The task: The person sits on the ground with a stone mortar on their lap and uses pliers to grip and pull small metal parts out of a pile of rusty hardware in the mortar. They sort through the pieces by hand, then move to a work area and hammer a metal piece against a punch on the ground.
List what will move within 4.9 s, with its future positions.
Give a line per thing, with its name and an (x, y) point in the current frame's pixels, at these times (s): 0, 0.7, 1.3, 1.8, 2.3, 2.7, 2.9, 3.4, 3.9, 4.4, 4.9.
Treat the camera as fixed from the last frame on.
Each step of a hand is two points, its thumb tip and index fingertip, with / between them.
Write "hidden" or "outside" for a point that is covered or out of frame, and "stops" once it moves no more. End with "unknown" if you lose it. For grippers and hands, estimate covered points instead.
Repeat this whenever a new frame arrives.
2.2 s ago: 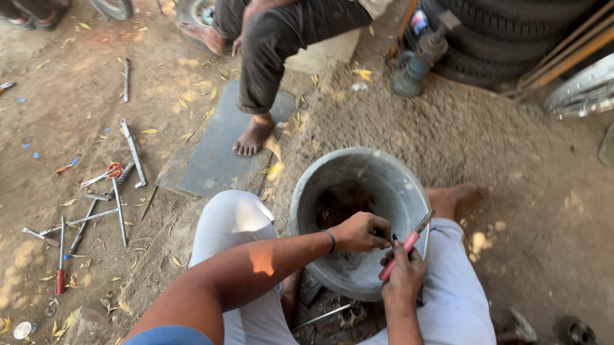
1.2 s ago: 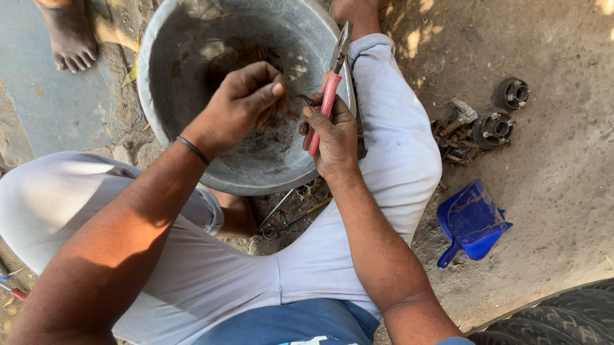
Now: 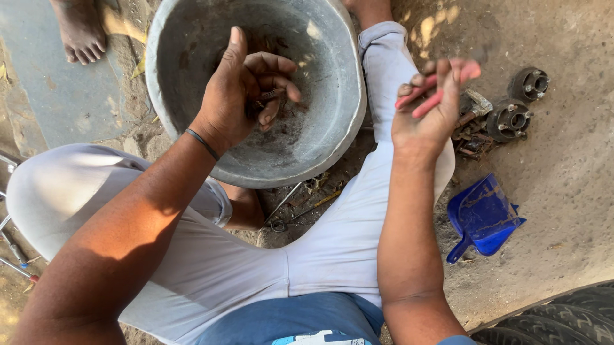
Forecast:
red-handled pliers: (446, 84) (296, 84) (275, 96) (278, 94) (343, 92) (324, 98) (328, 97) (335, 91) (335, 103) (330, 106) (350, 95)
small rusty metal part: (261, 100) (239, 67) (230, 61) (232, 57) (277, 51) (300, 71) (296, 72) (295, 77) (293, 71) (304, 88) (264, 39)
left hand: (231, 31)/(291, 71) outside/(258, 24) outside/(258, 24) (203, 6)/(250, 29) (275, 53)/(284, 22) (302, 76)/(307, 46) (306, 80)/(305, 56) (297, 85)/(293, 81) (282, 62)/(294, 62) (299, 77)/(302, 75) (265, 32)/(261, 24)
right hand: (458, 70)/(435, 66) (294, 125)/(293, 101) (281, 133)/(276, 100) (283, 130)/(286, 121) (321, 99)/(326, 90) (291, 92)/(298, 81) (304, 88)/(305, 83) (314, 82)/(314, 79) (313, 98)/(315, 90) (314, 108)/(314, 110) (330, 87)/(330, 80)

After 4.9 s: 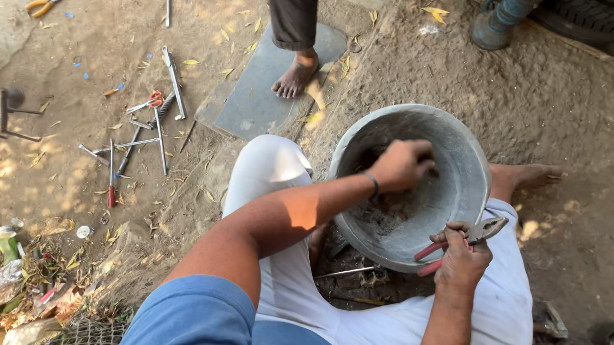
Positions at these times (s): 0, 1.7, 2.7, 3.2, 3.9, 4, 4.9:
red-handled pliers: (462, 241) (399, 253) (428, 203) (430, 204) (431, 205) (432, 206) (415, 198)
small rusty metal part: (430, 169) hidden (431, 157) (438, 165) (441, 163) (439, 164) (420, 157)
left hand: (434, 166)/(434, 160) (421, 158)/(432, 159) (428, 156)/(440, 155) (431, 163)/(447, 161) (437, 160)/(455, 158) (434, 162)/(451, 160) (428, 138)/(428, 157)
right hand: (449, 226)/(452, 221) (409, 225)/(401, 216) (416, 228)/(406, 222) (426, 227)/(416, 210) (434, 229)/(416, 223) (433, 230)/(417, 228) (403, 216)/(403, 226)

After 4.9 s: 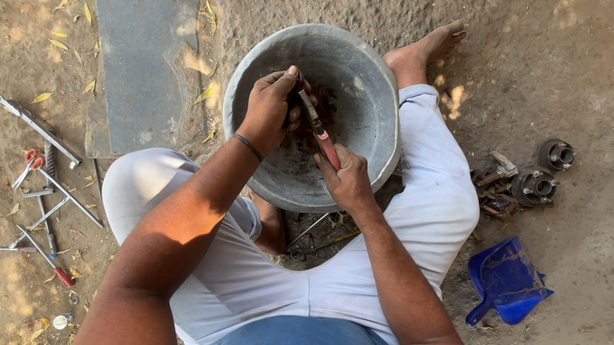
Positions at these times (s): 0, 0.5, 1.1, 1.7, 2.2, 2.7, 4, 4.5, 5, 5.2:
red-handled pliers: (319, 132) (329, 131) (335, 131) (341, 135) (330, 136) (333, 135) (337, 128) stops
small rusty metal part: (296, 90) (306, 95) (301, 93) (277, 81) (309, 88) (313, 91) (307, 87) (312, 90) (306, 91) (307, 91)
left hand: (293, 65)/(304, 85) (310, 77)/(315, 81) (304, 76)/(308, 83) (273, 54)/(281, 59) (302, 90)/(315, 75) (309, 90)/(319, 81) (310, 87)/(312, 74) (314, 91)/(317, 81) (312, 77)/(314, 80) (310, 76)/(318, 80)
right hand: (315, 157)/(324, 165) (323, 157)/(324, 152) (330, 155)/(332, 165) (334, 157)/(335, 160) (334, 164)/(325, 162) (331, 160)/(331, 170) (332, 158)/(337, 151) (333, 156)/(339, 153) (332, 159)/(332, 150) (332, 157)/(336, 155)

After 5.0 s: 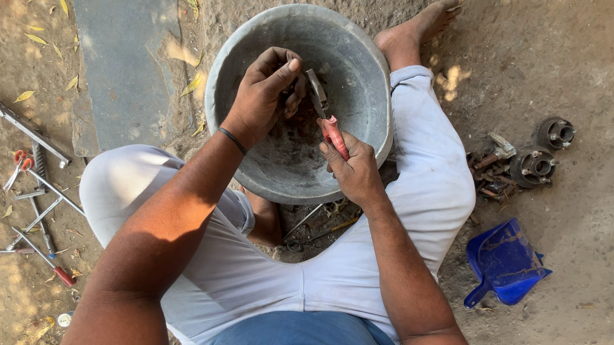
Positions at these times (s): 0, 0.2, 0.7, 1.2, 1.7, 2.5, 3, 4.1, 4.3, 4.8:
red-handled pliers: (325, 117) (326, 115) (327, 111) (330, 113) (348, 104) (361, 102) stops
small rusty metal part: (290, 75) (290, 75) (292, 74) (294, 72) (297, 77) (333, 119) (336, 121) (330, 137) (330, 143) (326, 124)
left hand: (295, 59)/(297, 63) (292, 58)/(302, 63) (288, 56)/(303, 63) (288, 56)/(306, 64) (298, 72)/(310, 64) (335, 132)/(342, 111) (335, 130)/(346, 114) (321, 145)/(333, 133) (320, 152)/(330, 142) (335, 113)/(342, 100)
right hand: (322, 147)/(322, 137) (321, 144)/(327, 142) (323, 142)/(332, 117) (321, 139)/(337, 146) (333, 134)/(337, 141) (341, 133)/(344, 132) (342, 137)/(346, 138) (340, 135)/(341, 132) (342, 138)/(342, 133) (340, 141)/(341, 134)

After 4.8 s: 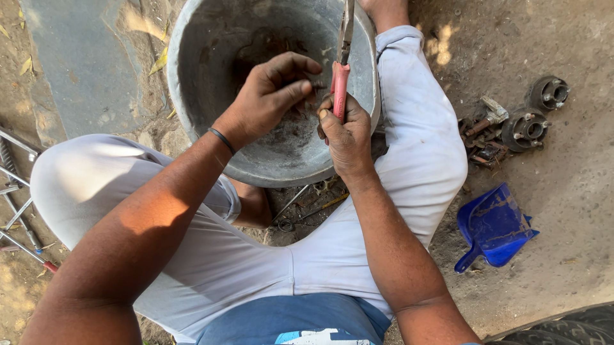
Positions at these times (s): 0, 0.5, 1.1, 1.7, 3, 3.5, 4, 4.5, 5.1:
red-handled pliers: (342, 65) (333, 68) (360, 62) (344, 67) (352, 66) (348, 68) (338, 73) (347, 65) (343, 66)
small rusty metal part: (305, 98) (309, 97) (306, 108) (297, 79) (297, 105) (298, 91) (301, 85) (307, 83) (285, 76)
left hand: (313, 84)/(320, 68) (313, 90)/(313, 79) (313, 92)/(309, 111) (288, 58)/(294, 66) (305, 115)/(304, 107) (297, 94)/(293, 83) (303, 87)/(291, 80) (298, 81)/(307, 98) (304, 77)/(292, 88)
right hand: (322, 115)/(323, 107) (315, 118)/(315, 111) (335, 100)/(337, 97) (329, 117)/(328, 112) (343, 121)/(345, 117) (340, 121)/(344, 120) (333, 122)/(334, 120) (332, 117)/(334, 115) (329, 119)/(330, 114)

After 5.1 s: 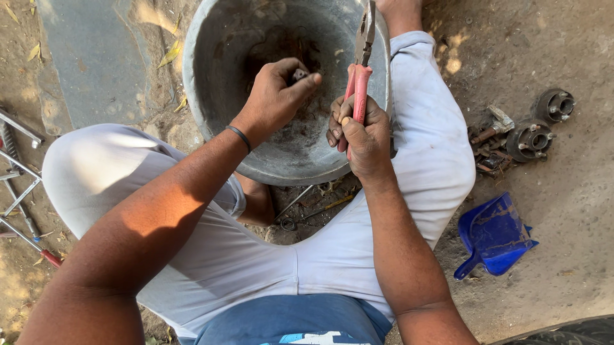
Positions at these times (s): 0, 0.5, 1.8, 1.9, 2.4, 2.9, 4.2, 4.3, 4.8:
red-handled pliers: (361, 69) (382, 65) (425, 63) (426, 62) (427, 64) (360, 69) (313, 99) (307, 97) (303, 108)
small rusty metal part: (300, 76) (295, 71) (281, 51) (279, 52) (262, 60) (289, 56) (292, 52) (291, 52) (224, 19)
left hand: (319, 78)/(306, 88) (320, 75)/(305, 69) (283, 30)/(290, 42) (273, 25)/(287, 37) (256, 10)/(270, 27) (262, 16)/(304, 34) (289, 28)/(305, 34) (296, 25)/(302, 31) outside
right hand: (343, 121)/(344, 116) (359, 112)/(363, 110) (396, 104)/(400, 98) (397, 102)/(401, 96) (393, 97)/(396, 95) (336, 112)/(338, 99) (313, 131)/(307, 140) (304, 132)/(303, 137) (304, 143)/(305, 147)

